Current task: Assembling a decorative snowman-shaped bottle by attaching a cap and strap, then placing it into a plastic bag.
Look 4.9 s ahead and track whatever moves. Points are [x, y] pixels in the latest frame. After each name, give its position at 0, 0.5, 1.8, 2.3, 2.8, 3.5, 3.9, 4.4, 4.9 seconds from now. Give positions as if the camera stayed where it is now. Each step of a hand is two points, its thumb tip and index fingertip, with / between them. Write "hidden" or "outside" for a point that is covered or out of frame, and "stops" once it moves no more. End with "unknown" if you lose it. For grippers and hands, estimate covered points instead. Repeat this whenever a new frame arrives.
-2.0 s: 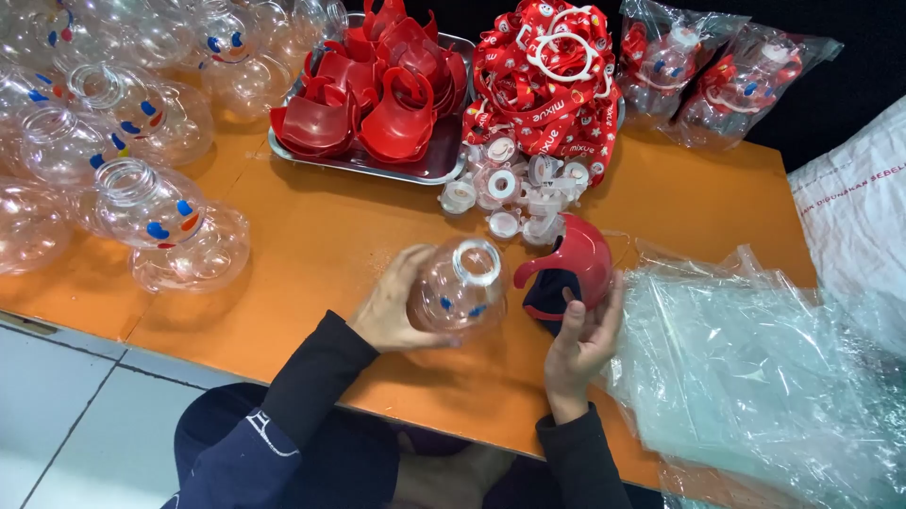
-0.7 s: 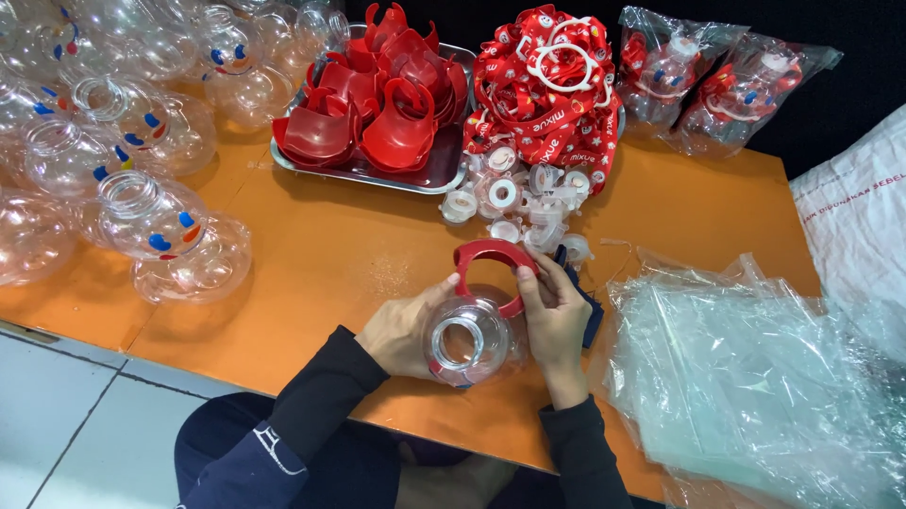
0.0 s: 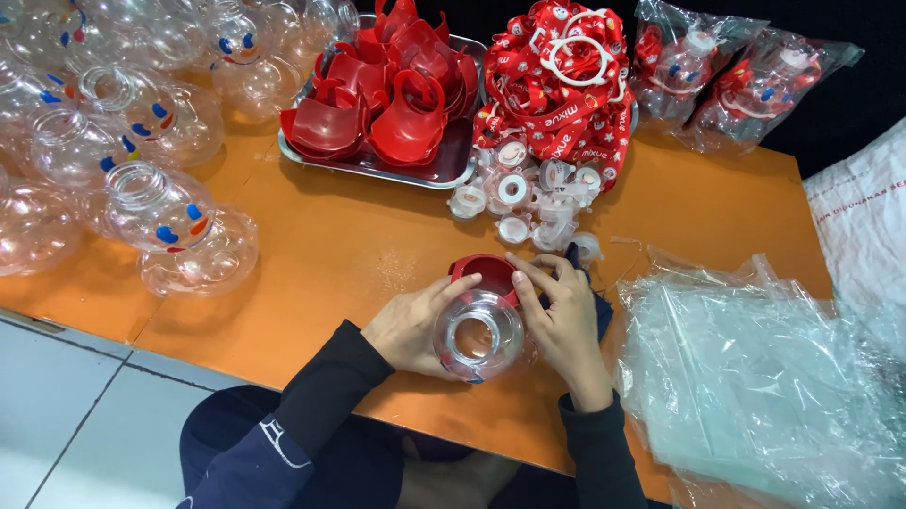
clear snowman-shaped bottle: [478, 334] [478, 329] [493, 329] [488, 331] [490, 324] [491, 317] [491, 312] [494, 309] [489, 295]
red plastic cape: [484, 276] [488, 274] [494, 273] [492, 276] [492, 271] [506, 264] [504, 263] [501, 265] [479, 281]
left hand: [472, 384]/[481, 276] [470, 393]/[477, 274] [505, 374]/[493, 273] [492, 367]/[482, 282] [491, 361]/[479, 283] [500, 353]/[478, 282] [499, 349]/[472, 282] [501, 351]/[469, 279] [496, 330]/[475, 255]
right hand: [521, 270]/[506, 251] [538, 318]/[504, 283] [531, 282]/[515, 253] [527, 286]/[512, 255] [520, 276]/[510, 256] [535, 292]/[531, 254] [539, 290]/[528, 255] [552, 288]/[529, 256] [538, 293]/[514, 275]

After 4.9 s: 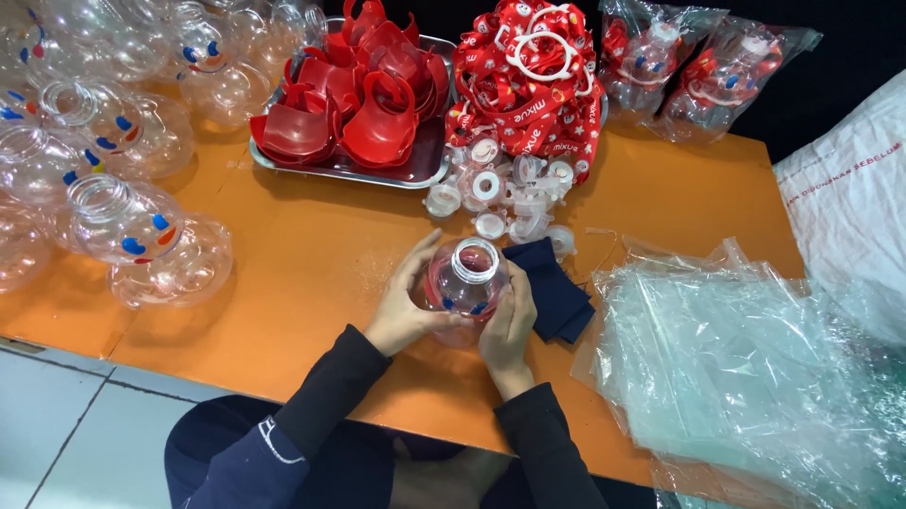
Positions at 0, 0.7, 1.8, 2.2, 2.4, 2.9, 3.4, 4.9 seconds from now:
clear snowman-shaped bottle: [464, 290] [466, 288] [462, 282] [459, 275] [465, 270] stops
red plastic cape: [454, 276] [453, 275] [454, 263] [452, 262] [458, 260] [462, 259] [462, 256] hidden
clear cap with white ring: [484, 185] [484, 185] [484, 185] [484, 185] [484, 185] [484, 185] [488, 186] [473, 217]
left hand: [473, 323]/[450, 251] [425, 281]/[427, 238] [471, 337]/[438, 243] [488, 310]/[446, 196] [497, 297]/[465, 214] [495, 292]/[463, 215] [494, 290]/[459, 215] [489, 290]/[450, 217]
right hand: [512, 285]/[488, 268] [500, 307]/[497, 261] [435, 328]/[496, 259] [487, 312]/[519, 257] [524, 283]/[545, 255] [502, 205]/[497, 180] [502, 198]/[495, 193] [486, 241]/[504, 219]

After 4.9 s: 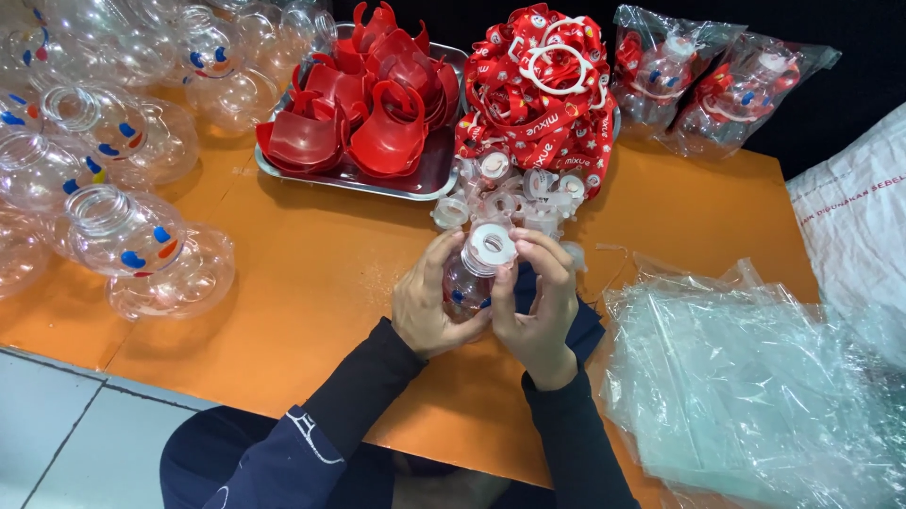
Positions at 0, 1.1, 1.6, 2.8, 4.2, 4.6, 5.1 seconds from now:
clear snowman-shaped bottle: [471, 286] [453, 280] [455, 279] [457, 283] [470, 294] stops
red plastic cape: hidden [453, 269] [455, 268] [457, 274] [467, 291] [468, 292] hidden
clear cap with white ring: [491, 246] [581, 236] [568, 247] hidden [573, 246] stops
clear crown cap with white top: [500, 240] [500, 240] [500, 240] [543, 226] [486, 257] stops
left hand: [499, 311]/[461, 234] [477, 304]/[435, 231] [474, 303]/[439, 231] [478, 306]/[442, 234] [500, 319]/[463, 243] stops
right hand: [499, 262]/[519, 241] [591, 232]/[591, 224] [530, 250]/[567, 234] [557, 225]/[548, 217] [463, 269]/[487, 257] [465, 276]/[505, 244] [477, 277]/[518, 226]

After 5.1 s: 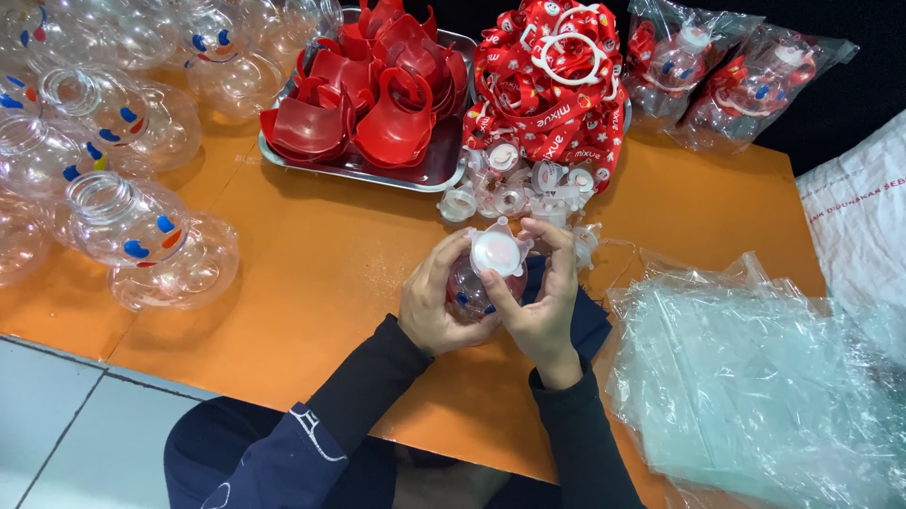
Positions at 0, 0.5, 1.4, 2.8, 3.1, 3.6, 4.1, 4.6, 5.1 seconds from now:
red printed strap with white ring: [569, 58] [569, 58] [569, 58] [569, 58] [569, 58] [569, 58] [569, 58] [564, 56] [544, 57]
left hand: [507, 315]/[473, 236] [512, 314]/[472, 230] [509, 314]/[467, 236] [510, 317]/[472, 235] [481, 311]/[459, 224] [518, 142]/[506, 114] [546, 149]/[524, 100] [542, 111]/[517, 78] [511, 79]/[510, 55]
right hand: [486, 271]/[529, 220] [504, 269]/[508, 222] [479, 271]/[525, 224] [475, 273]/[494, 242] [513, 271]/[528, 220] [561, 117]/[575, 97] [559, 132]/[588, 62] [572, 83]/[575, 73] [558, 113]/[571, 101]

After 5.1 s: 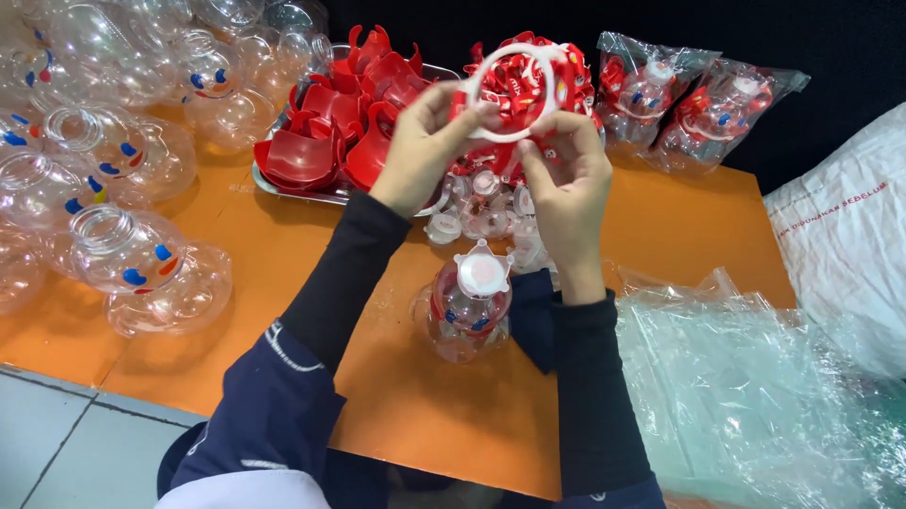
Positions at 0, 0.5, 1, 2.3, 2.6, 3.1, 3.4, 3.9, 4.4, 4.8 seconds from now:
red printed strap with white ring: [510, 95] [462, 122] [392, 146] [461, 213] [481, 209] [470, 208] [474, 208] [460, 224] [440, 227] [445, 232]
left hand: [482, 113]/[482, 92] [445, 94]/[456, 81] [318, 101]/[335, 108] [453, 207]/[463, 203] [435, 209]/[441, 191] [430, 207]/[413, 182] [429, 205]/[420, 184] [450, 226]/[448, 196] [417, 188]/[421, 190] [443, 208]/[448, 208]
right hand: [524, 143]/[534, 133] [449, 184]/[459, 198] [466, 171]/[439, 161] [513, 223]/[493, 206] [523, 219]/[511, 206] [524, 229]/[524, 213] [532, 224]/[528, 206] [501, 225]/[499, 212] [515, 229]/[502, 218] [502, 229]/[481, 219]

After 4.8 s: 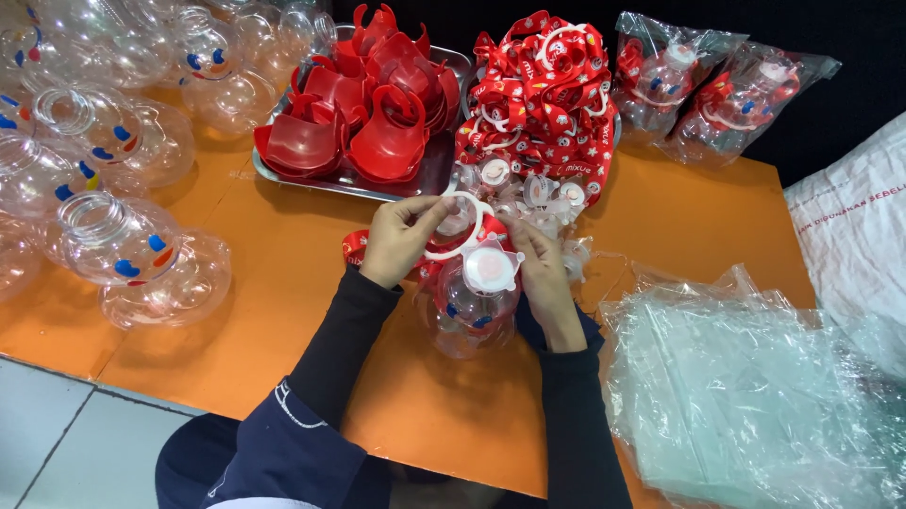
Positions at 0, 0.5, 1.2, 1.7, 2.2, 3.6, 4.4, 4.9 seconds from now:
red printed strap with white ring: [456, 228] [460, 235] [462, 217] [427, 196] [424, 159] [451, 163] [425, 173] [424, 208]
left hand: [454, 201]/[459, 202] [465, 207]/[465, 206] [421, 179]/[421, 195] [329, 152]/[358, 148] [294, 143]/[314, 110] [298, 161]/[273, 120] [247, 140]/[229, 119] [280, 140]/[276, 114]
right hand: [516, 225]/[494, 214] [508, 245]/[484, 222] [562, 213]/[554, 233] [539, 223]/[559, 250] [592, 225]/[586, 232] [632, 230]/[648, 233] [640, 245]/[648, 229] [627, 261]/[641, 229]

